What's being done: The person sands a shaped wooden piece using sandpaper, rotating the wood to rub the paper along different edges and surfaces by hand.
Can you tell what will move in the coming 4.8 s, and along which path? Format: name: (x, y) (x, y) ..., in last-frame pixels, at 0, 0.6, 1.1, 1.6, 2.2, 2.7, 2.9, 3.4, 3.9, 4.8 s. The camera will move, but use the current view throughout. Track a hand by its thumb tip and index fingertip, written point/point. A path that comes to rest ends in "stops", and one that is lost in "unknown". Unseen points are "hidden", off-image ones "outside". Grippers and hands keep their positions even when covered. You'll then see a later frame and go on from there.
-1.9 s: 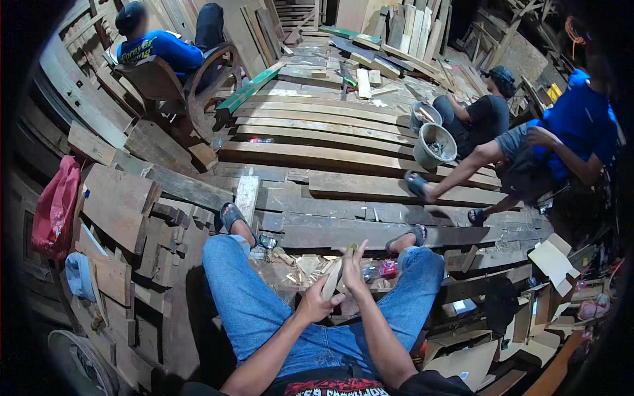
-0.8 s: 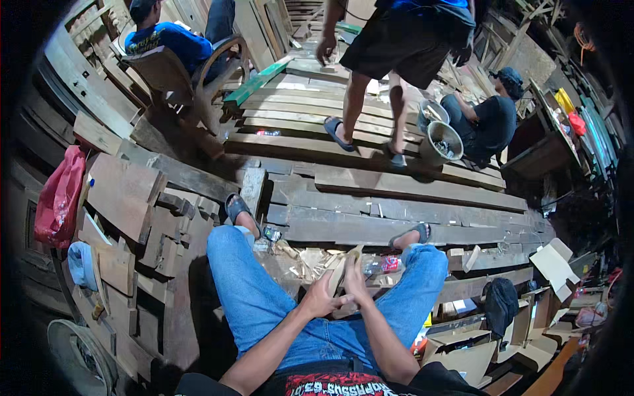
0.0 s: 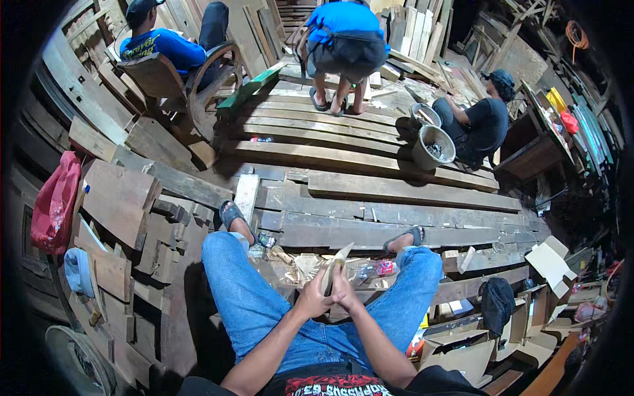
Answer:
pointed carved wooden piece: (332, 269) (329, 270) (332, 277) (323, 274) (320, 273) (325, 266) (318, 263) (314, 269) stops
folded sandpaper: (338, 265) (332, 268) (352, 251) (331, 263) (329, 265) (365, 245) (363, 246) (350, 269) (342, 266) (339, 268)
left hand: (346, 296)/(330, 272) (341, 292)/(327, 272) (345, 299)/(332, 280) (334, 297)/(323, 276) (337, 300)/(324, 273) (340, 289)/(329, 277) (332, 282)/(323, 275) (311, 269)/(319, 275) (305, 269)/(319, 278) (315, 273)/(320, 278)
right hand: (334, 272)/(340, 259) (332, 272)/(331, 265) (352, 251)/(340, 254) (334, 260)/(326, 261) (328, 263)/(320, 263) (363, 242)/(357, 239) (358, 245)/(353, 242) (339, 268)/(341, 267) (329, 266)/(331, 266) (326, 269)/(333, 263)

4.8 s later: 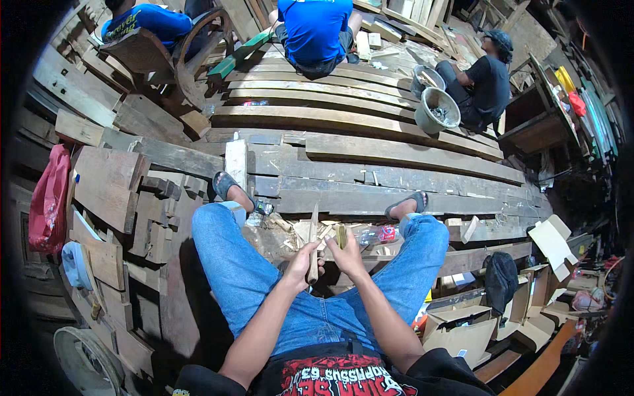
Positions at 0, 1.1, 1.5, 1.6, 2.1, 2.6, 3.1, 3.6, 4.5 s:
pointed carved wooden piece: (314, 243) (318, 237) (323, 239) (328, 237) (340, 238) (340, 237) (341, 234) (327, 240) (332, 236)
folded sandpaper: (342, 237) (341, 235) (342, 235) (346, 234) (367, 224) (376, 222) (376, 223) (338, 232) (346, 222)
left hand: (316, 242)/(322, 248) (312, 238)/(325, 241) (317, 241)/(325, 240) (321, 242)/(327, 240) (339, 260)/(337, 250) (340, 262)/(337, 252) (330, 250)/(334, 252) (312, 243)/(327, 253) (316, 254)/(329, 243)
right hand: (328, 238)/(335, 231) (320, 242)/(328, 232) (323, 239)/(328, 234) (326, 238)/(330, 234) (359, 219)/(352, 225) (361, 217)/(369, 205) (360, 218)/(369, 208) (336, 230)/(332, 239) (348, 219)/(340, 223)

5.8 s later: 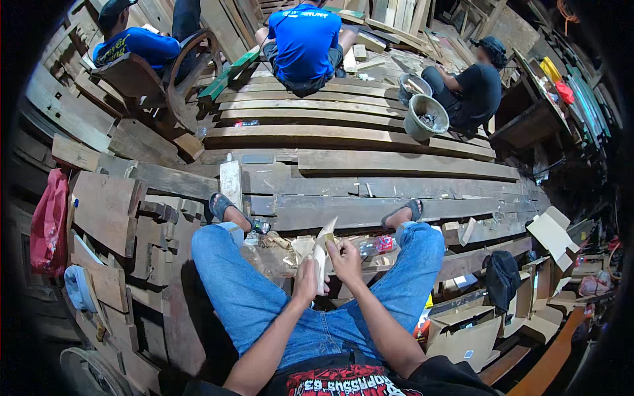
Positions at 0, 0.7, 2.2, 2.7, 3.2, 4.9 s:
folded sandpaper: (331, 243) (328, 240) (345, 233) (334, 245) stops
left hand: (312, 259)/(321, 260) (331, 269)/(321, 266) (346, 284)/(322, 268) (343, 280)/(322, 265) (338, 273)/(324, 271) (349, 278)/(328, 256)
right hand: (330, 243)/(337, 254) (326, 242)/(337, 249) (341, 232)/(345, 230) (334, 240)/(336, 237) (337, 238)/(334, 237) (333, 244)/(339, 235)

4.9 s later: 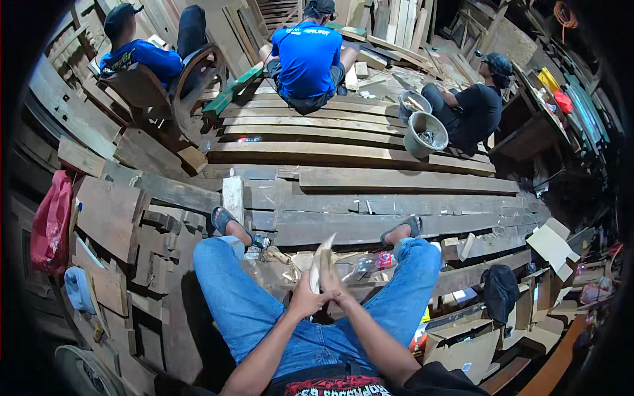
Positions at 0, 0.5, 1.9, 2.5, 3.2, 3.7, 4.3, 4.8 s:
pointed carved wooden piece: (317, 265) (306, 273) (314, 263) (316, 270) (319, 268) (316, 277) (316, 276) (312, 272)
folded sandpaper: (326, 257) (314, 258) (312, 268) (320, 261) (315, 271) (328, 250) (326, 255) (315, 264)
left hand: (339, 293)/(319, 273) (324, 293)/(306, 279) (325, 286)/(310, 282) (325, 284)/(319, 285) (330, 299)/(315, 279) (334, 297)/(320, 279) (335, 299)/(320, 279) (325, 294)/(314, 284)
right hand: (324, 261)/(330, 252) (313, 261)/(315, 257) (311, 278)/(312, 262) (315, 275)/(317, 260) (317, 274)/(318, 267) (324, 254)/(327, 248) (320, 264)/(322, 255) (312, 269)/(313, 266)

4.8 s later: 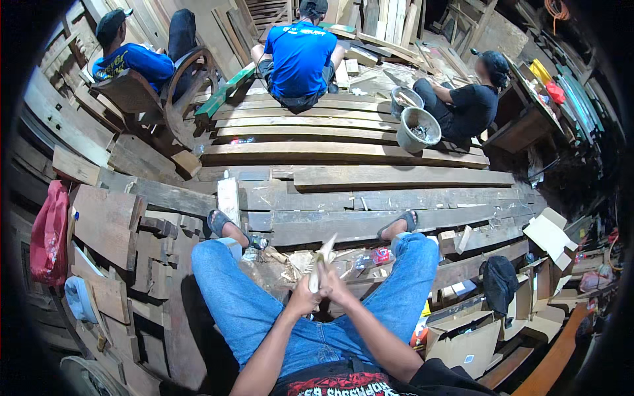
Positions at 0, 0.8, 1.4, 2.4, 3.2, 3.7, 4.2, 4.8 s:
folded sandpaper: (320, 259) (326, 258) (318, 266) (321, 255) (321, 254) (322, 255) (321, 257) (328, 246)
left hand: (330, 290)/(318, 280) (338, 294)/(319, 285) (336, 286)/(321, 277) (332, 284)/(317, 284) (324, 275)/(320, 284) (318, 288)/(317, 282) (322, 273)/(318, 278) (320, 280)/(317, 283)
right hand: (317, 265)/(318, 262) (324, 257)/(324, 258) (320, 261)/(320, 257) (319, 261)/(315, 262) (318, 261)/(318, 253) (314, 266)/(318, 259) (318, 270)/(321, 253) (323, 253)/(323, 249)

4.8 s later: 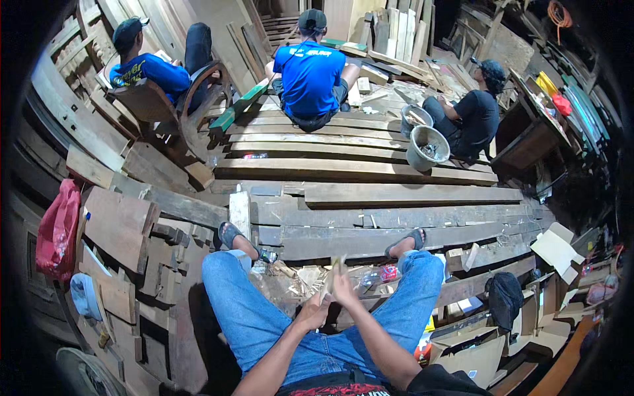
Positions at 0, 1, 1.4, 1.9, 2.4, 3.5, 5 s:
folded sandpaper: (338, 263) (340, 263) (324, 279) (345, 260) (338, 276) (331, 270) (336, 266)
left hand: (329, 294)/(325, 298) (343, 309)/(329, 293) (339, 301)/(330, 294) (349, 314)/(333, 296) (350, 308)/(333, 299) (339, 305)/(325, 298) (345, 309)/(330, 293)
right hand: (333, 269)/(333, 266) (337, 266)/(340, 265) (320, 294)/(325, 277) (343, 263)/(342, 259) (333, 290)/(338, 274) (329, 272)/(333, 269) (331, 270)/(337, 259)

